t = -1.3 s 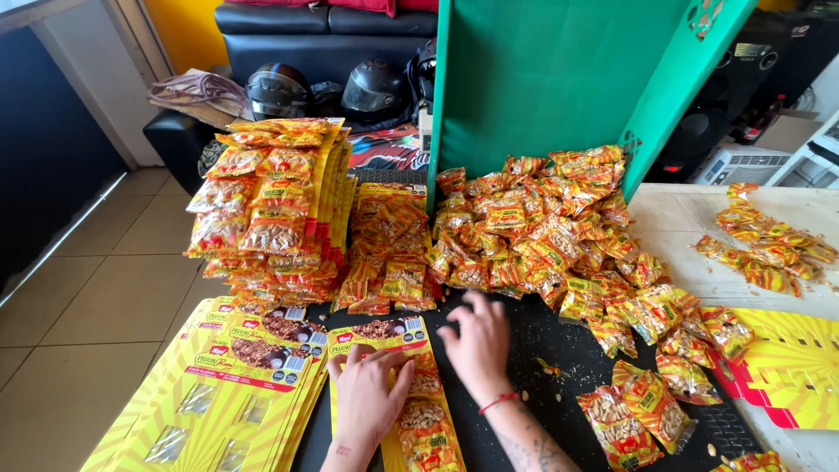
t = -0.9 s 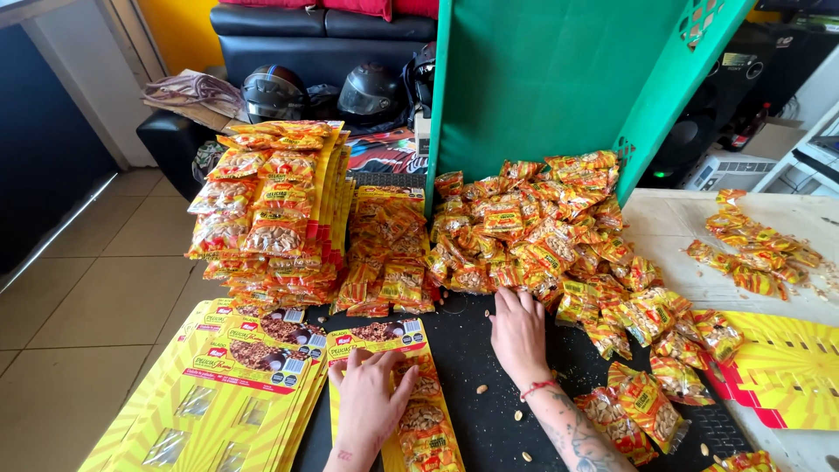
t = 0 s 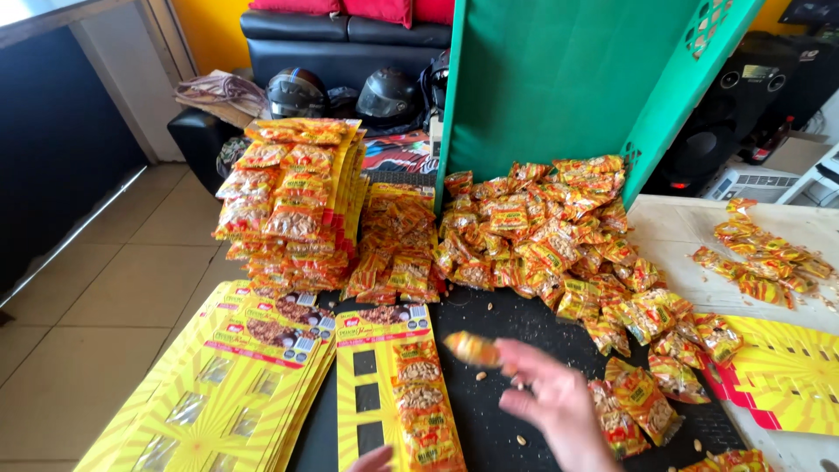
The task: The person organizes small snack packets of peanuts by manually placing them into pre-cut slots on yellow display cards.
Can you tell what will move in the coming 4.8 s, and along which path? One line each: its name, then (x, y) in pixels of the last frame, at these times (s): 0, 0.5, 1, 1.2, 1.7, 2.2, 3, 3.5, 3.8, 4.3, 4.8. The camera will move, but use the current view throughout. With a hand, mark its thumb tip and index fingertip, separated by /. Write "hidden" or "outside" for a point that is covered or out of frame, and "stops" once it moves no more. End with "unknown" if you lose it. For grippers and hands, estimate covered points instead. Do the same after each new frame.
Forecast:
orange peanut snack packet: (472, 349) outside outside outside hidden hidden hidden hidden hidden hidden hidden
orange peanut snack packet: (578, 300) (578, 300) (578, 300) (578, 300) (585, 297) (509, 384) outside outside outside outside outside
orange peanut snack packet: hidden hidden hidden hidden hidden (553, 294) (553, 294) (553, 294) (572, 292) (425, 439) outside
right hand: (499, 398)/(503, 346) outside outside outside (543, 316)/(565, 296) (522, 404)/(540, 368) outside (425, 382)/(431, 373) (537, 310)/(555, 302) (434, 436)/(445, 419) outside

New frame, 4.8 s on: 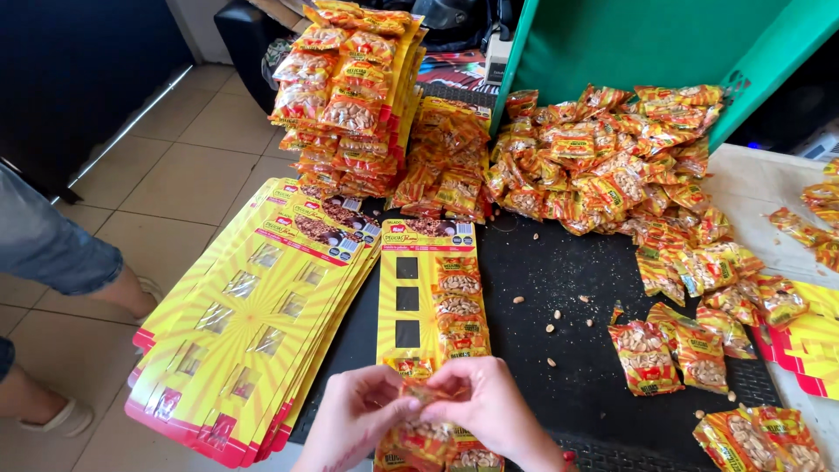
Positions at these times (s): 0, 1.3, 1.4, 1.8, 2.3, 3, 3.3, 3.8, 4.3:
orange peanut snack packet: (426, 420) (403, 338) (403, 338) (403, 338) (403, 338) (403, 338) (403, 338) (403, 338) hidden
orange peanut snack packet: hidden (488, 293) (469, 313) (441, 352) (412, 357) (408, 376) (405, 315) stops
orange peanut snack packet: hidden (548, 284) (548, 284) (548, 284) (548, 284) (548, 284) (548, 284) (527, 263) (426, 264)
left hand: (426, 402)/(414, 406) (463, 331)/(478, 318) (459, 329)/(453, 321) (419, 379)/(421, 355) (407, 376)/(397, 351) (404, 353)/(407, 355) (380, 286)/(390, 284) (475, 269)/(456, 260) (420, 247)/(415, 254)
right hand: (413, 416)/(418, 398) (500, 319)/(494, 318) (463, 379)/(470, 348) (459, 332)/(460, 333) (444, 360)/(451, 353) (419, 348)/(428, 356) (412, 291)/(427, 297) (527, 270)/(543, 256) (427, 251)/(444, 240)

